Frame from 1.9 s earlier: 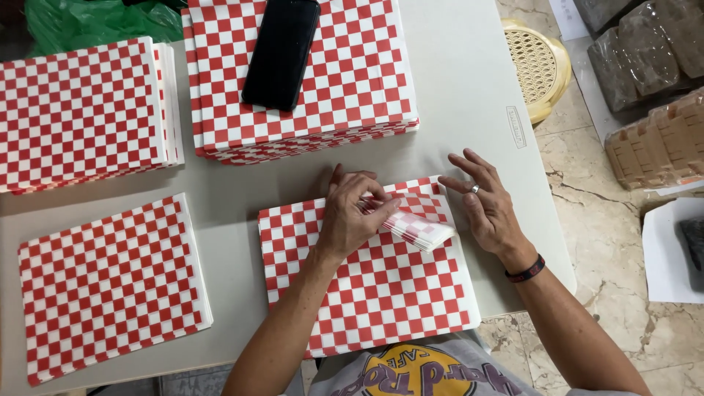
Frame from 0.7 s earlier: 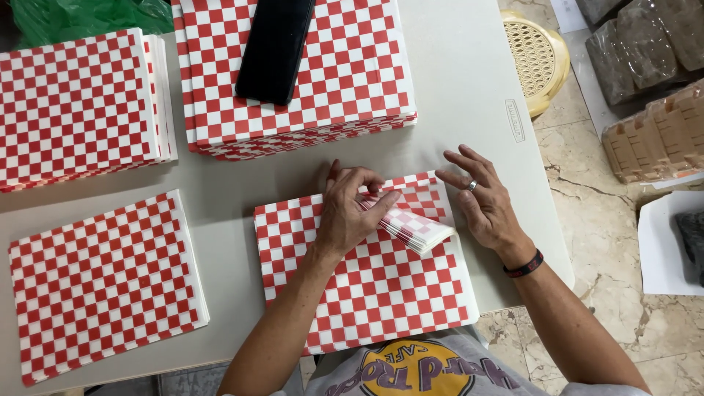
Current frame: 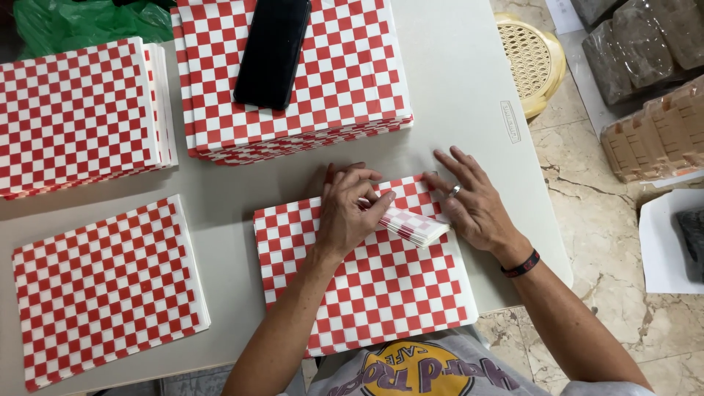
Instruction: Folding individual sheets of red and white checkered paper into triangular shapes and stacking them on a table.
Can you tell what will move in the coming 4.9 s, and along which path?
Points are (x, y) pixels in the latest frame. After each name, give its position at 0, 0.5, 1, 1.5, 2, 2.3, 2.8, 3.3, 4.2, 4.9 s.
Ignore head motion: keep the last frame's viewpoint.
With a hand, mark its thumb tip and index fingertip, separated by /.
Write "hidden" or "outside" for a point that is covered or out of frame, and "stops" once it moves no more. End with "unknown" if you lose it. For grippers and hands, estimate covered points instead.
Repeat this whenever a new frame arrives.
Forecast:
right hand: (446, 199)/(422, 176) (459, 196)/(446, 165) (451, 198)/(435, 167) (464, 209)/(438, 171) (480, 196)/(459, 161) (473, 198)/(454, 164) (452, 198)/(434, 166) (467, 198)/(447, 165) (461, 198)/(439, 165) (454, 203)/(435, 168)

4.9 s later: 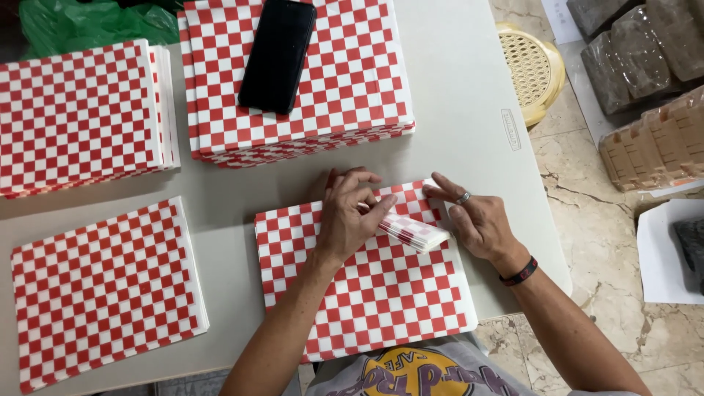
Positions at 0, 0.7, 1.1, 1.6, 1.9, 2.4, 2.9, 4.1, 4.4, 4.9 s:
black smartphone: (277, 56) (277, 56) (277, 56) (277, 56) (277, 56) (277, 56) (277, 56) (277, 56) (285, 48) (172, 228)
bundle of red and white checkered sheets: (365, 272) (365, 272) (363, 277) (361, 285) (363, 291) (377, 289) (377, 244) (385, 260) (388, 266) (392, 252)
left hand: (395, 198)/(375, 213) (393, 198)/(375, 213) (388, 207)/(383, 189) (289, 280)/(252, 251) (260, 293)/(244, 251) (218, 340)/(225, 312) (273, 300)/(268, 278) (299, 109)/(236, 47) (311, 67)/(260, 3) (199, 255)/(119, 215)
right hand: (454, 209)/(435, 174) (453, 213)/(432, 177) (427, 232)/(429, 198) (439, 235)/(426, 232) (456, 238)/(451, 230) (536, 250)/(532, 233) (481, 247)/(490, 218) (463, 241)/(463, 231) stops

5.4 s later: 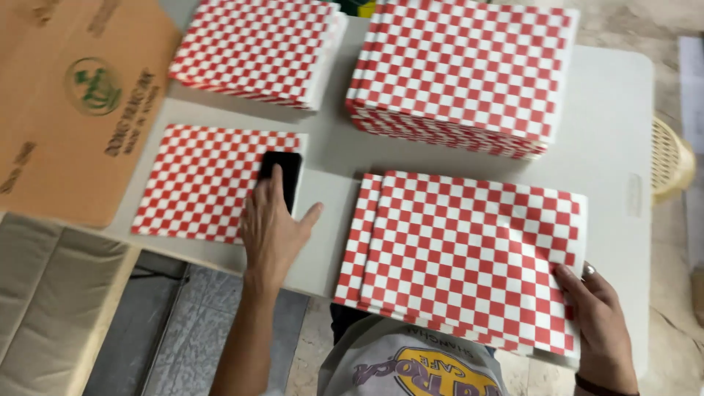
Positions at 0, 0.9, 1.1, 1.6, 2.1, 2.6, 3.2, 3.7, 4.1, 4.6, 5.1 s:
bundle of red and white checkered sheets: (473, 260) (471, 276) (472, 280) (466, 272) (479, 282) (471, 31) (451, 56) (457, 49) (453, 53) (457, 58) (457, 60)
left hand: (321, 205)/(275, 166) (385, 244)/(379, 233) (394, 253)/(378, 235) (387, 252)/(376, 223) (379, 257)/(374, 230) (362, 19)/outside (369, 42)/(368, 36) (416, 94)/(414, 41) (498, 27)/outside (521, 11)/(513, 15) (531, 5)/(512, 17)
right hand: (557, 269)/(552, 265) (552, 286)/(541, 291) (554, 282)/(556, 297) (556, 283)/(551, 275) (586, 296)/(578, 291) (591, 20)/(586, 32) (546, 55)/(546, 71) (577, 52)/(585, 43) (545, 107)/(562, 99) (530, 145)/(551, 135) (516, 142)/(554, 135)

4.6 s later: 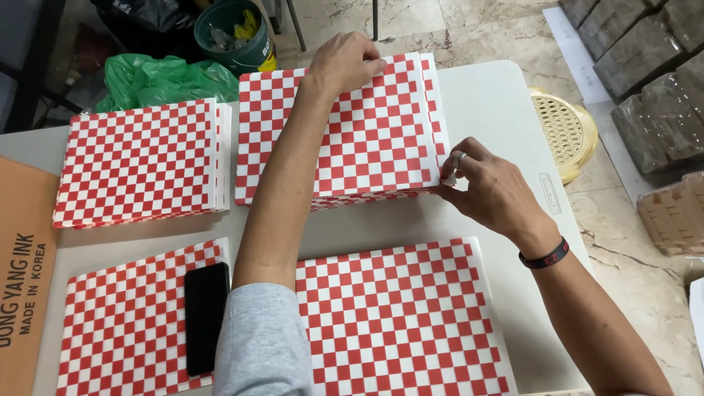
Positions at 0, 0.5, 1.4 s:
left hand: (382, 63)/(379, 66) (388, 58)/(377, 69) (246, 142)/(246, 146)
right hand: (433, 191)/(448, 176) (420, 193)/(450, 176) (439, 137)/(434, 131)

